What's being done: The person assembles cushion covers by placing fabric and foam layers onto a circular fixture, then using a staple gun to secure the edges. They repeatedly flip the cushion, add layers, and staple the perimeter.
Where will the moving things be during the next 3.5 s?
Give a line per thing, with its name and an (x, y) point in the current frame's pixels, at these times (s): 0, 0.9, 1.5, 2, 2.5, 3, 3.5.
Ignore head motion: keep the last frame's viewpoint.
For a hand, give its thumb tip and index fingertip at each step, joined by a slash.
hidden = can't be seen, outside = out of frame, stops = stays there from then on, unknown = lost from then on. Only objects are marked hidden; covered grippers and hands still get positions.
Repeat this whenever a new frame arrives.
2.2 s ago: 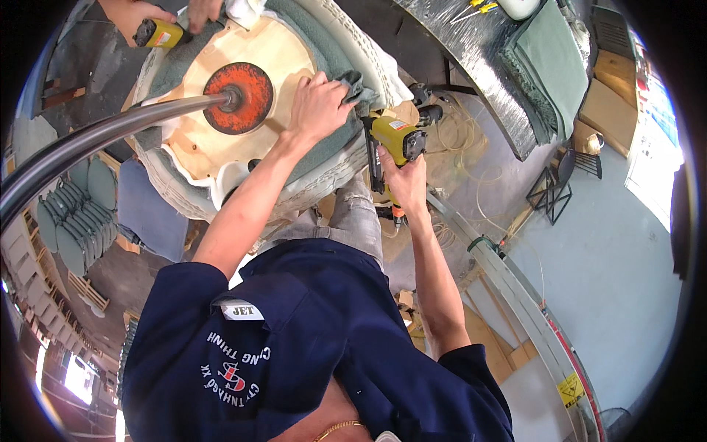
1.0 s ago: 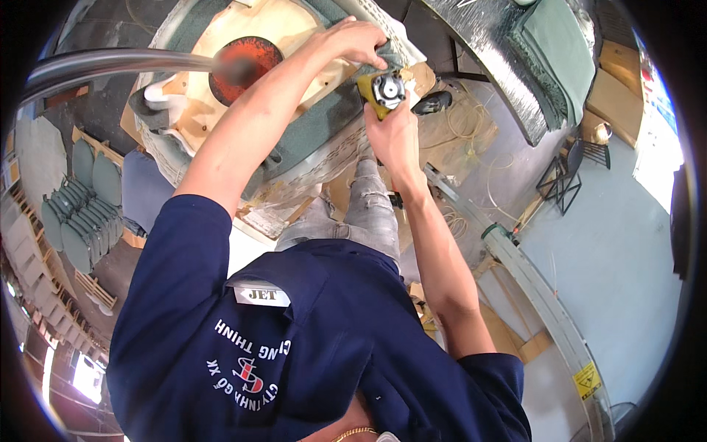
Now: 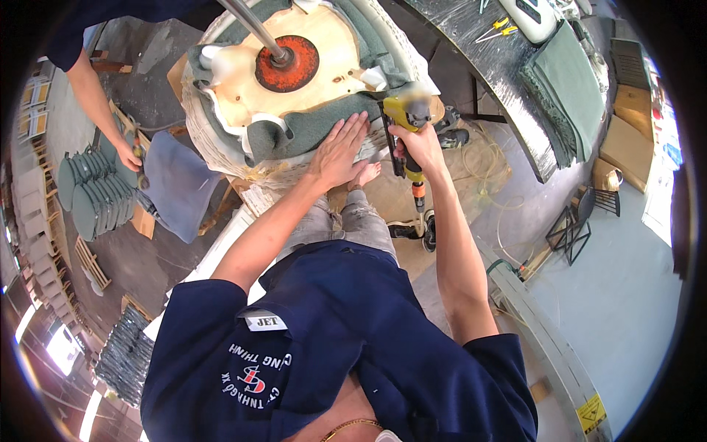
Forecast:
yellow pneumatic staple gun: (407, 124) (396, 110) (396, 108) (379, 119) (346, 130) (317, 142) (437, 183)
left hand: (365, 161)/(364, 119) (360, 166)/(361, 118) (355, 164)/(357, 119) (345, 169)/(341, 123) (281, 155)/(273, 121) (274, 160)/(259, 121) (255, 154)/(257, 123)
right hand: (393, 127)/(397, 139) (381, 121)/(393, 123) (380, 116)/(392, 129) (360, 127)/(375, 140) (325, 140)/(348, 147) (309, 159)/(328, 155) (424, 184)/(427, 184)

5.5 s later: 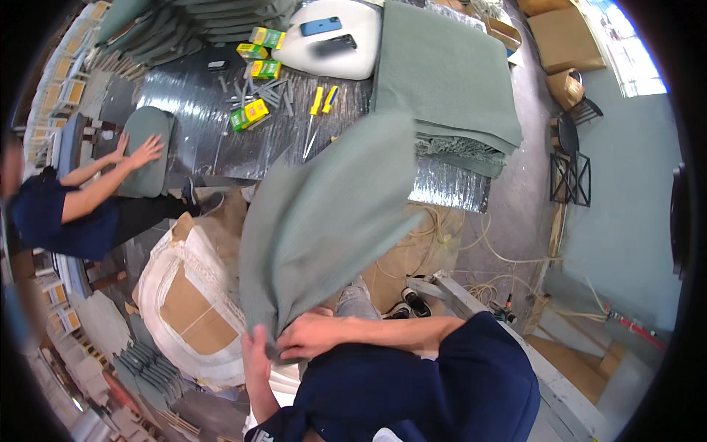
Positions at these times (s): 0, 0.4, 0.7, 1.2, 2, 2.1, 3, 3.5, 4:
green fabric sheet: (326, 221) (209, 407) outside (160, 379) (173, 352) (177, 352) (197, 335) (201, 330) (203, 332)
left hand: (259, 329)/(265, 322) (264, 387)/(260, 379) outside (123, 402)/(119, 401) (221, 400)/(216, 388) (229, 397)/(224, 386) (229, 383)/(231, 380) (228, 378)/(229, 374) (228, 378)/(233, 373)
right hand: (295, 341)/(298, 334) (250, 378)/(233, 380) (249, 364)/(240, 359) (74, 296)/(69, 284) (222, 288)/(212, 288) (232, 289)/(221, 286) (250, 256)/(262, 240) (254, 257)/(256, 245) (257, 262)/(259, 251)

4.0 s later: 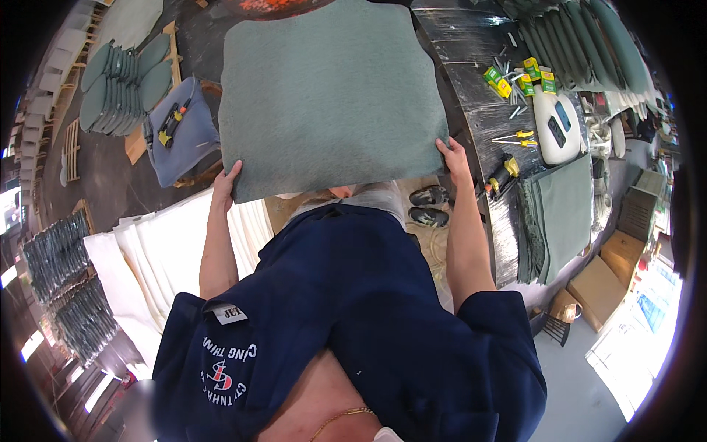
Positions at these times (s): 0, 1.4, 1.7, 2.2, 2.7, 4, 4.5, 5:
green fabric sheet: (331, 105) (285, 109) stops
white foam sheet: hidden (211, 272) (217, 249) (218, 250) (193, 256) (192, 246) (328, 128) (366, 127)
plywood seat board: hidden hidden hidden hidden (216, 267) (206, 114) (296, 27) (319, 23)
left hand: (242, 161)/(238, 163) (277, 272)/(279, 269) (266, 243)/(266, 243) (246, 259)/(242, 258) (207, 280)/(203, 278) (107, 224)/(110, 220) (185, 128)/(203, 108) (202, 138)/(220, 118)
right hand: (436, 140)/(435, 136) (420, 179)/(421, 178) (347, 183)/(349, 172) (351, 201)/(355, 188) (342, 215)/(345, 206) (339, 142)/(304, 125) (327, 212)/(308, 200) (460, 88)/(432, 69)

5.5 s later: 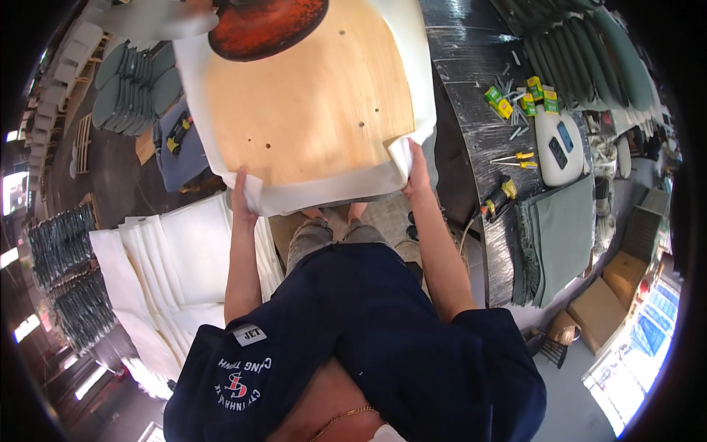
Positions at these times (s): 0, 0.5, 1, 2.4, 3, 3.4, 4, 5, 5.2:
white foam sheet: (326, 190) (328, 183) (324, 186) (341, 187) stops
plywood seat board: (309, 94) (318, 100) stops
left hand: (242, 169)/(251, 164) (239, 162)/(251, 158) (250, 162)/(253, 161) (243, 134)/(226, 144) stops
right hand: (409, 140)/(395, 138) (394, 144)/(387, 146) (398, 141)/(394, 143) (405, 90)/(427, 97) stops

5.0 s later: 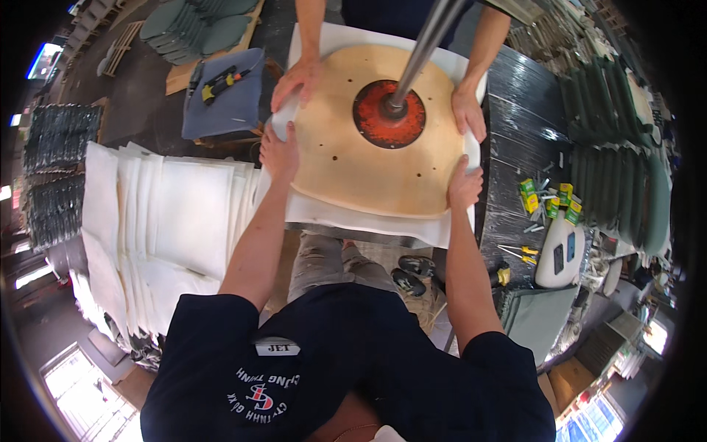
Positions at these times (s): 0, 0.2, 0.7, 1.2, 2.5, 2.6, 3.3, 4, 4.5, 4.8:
yellow pneumatic staple gun: (500, 277) (500, 277) (500, 277) (500, 277) (500, 277) (500, 277) (500, 277) (492, 282) (467, 287) (449, 281)
green fabric sheet: (353, 235) (353, 235) (353, 235) (353, 235) (353, 235) (353, 235) (353, 235) (353, 235) (431, 195) (427, 197)
white foam sheet: (362, 222) (367, 223) (366, 222) (365, 220) (355, 208) (359, 206) (359, 206) (462, 160) (340, 182) (340, 182)
left hand: (292, 124)/(267, 125) (291, 124)/(267, 126) (291, 124)/(267, 124) (292, 122)/(267, 123) (292, 124)/(266, 115) (303, 133)/(287, 114) (341, 165)/(349, 150) (436, 209)/(451, 200) (418, 216)/(420, 216) (418, 206)/(417, 204)
right hand: (463, 157)/(478, 170) (463, 157)/(478, 170) (463, 157)/(478, 171) (463, 156)/(477, 169) (451, 163)/(474, 172) (442, 167)/(463, 162) (439, 170)/(450, 158) (483, 278)/(493, 289) (464, 290)/(472, 286) (448, 283)/(465, 269)

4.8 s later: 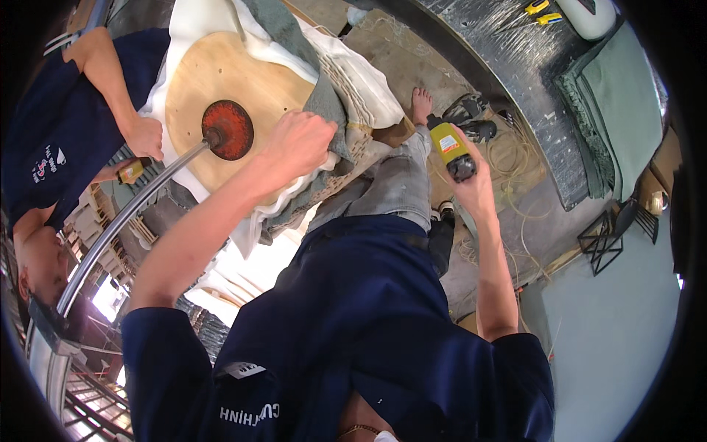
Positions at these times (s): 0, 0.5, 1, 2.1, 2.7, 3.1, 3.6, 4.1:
yellow pneumatic staple gun: (453, 152) (376, 172) (365, 164) (378, 114) (377, 85) (357, 82) (332, 78) (339, 81)
green fabric sheet: (326, 110) (325, 114) (339, 111) (352, 80) (341, 65) (338, 63) (349, 109) (342, 101)
left hand: (316, 141)/(316, 137) (313, 135)/(324, 133) (319, 132)/(327, 137) (328, 118)/(325, 127) (323, 108)/(326, 115) (326, 109)/(331, 117) (321, 136)/(305, 132) (338, 129)/(314, 120)
right hand: (445, 163)/(452, 126) (372, 188)/(362, 135) (364, 175)/(342, 129) (373, 134)/(339, 106) (384, 94)/(325, 88) (363, 79)/(319, 93) (346, 79)/(301, 89) (351, 96)/(316, 66)

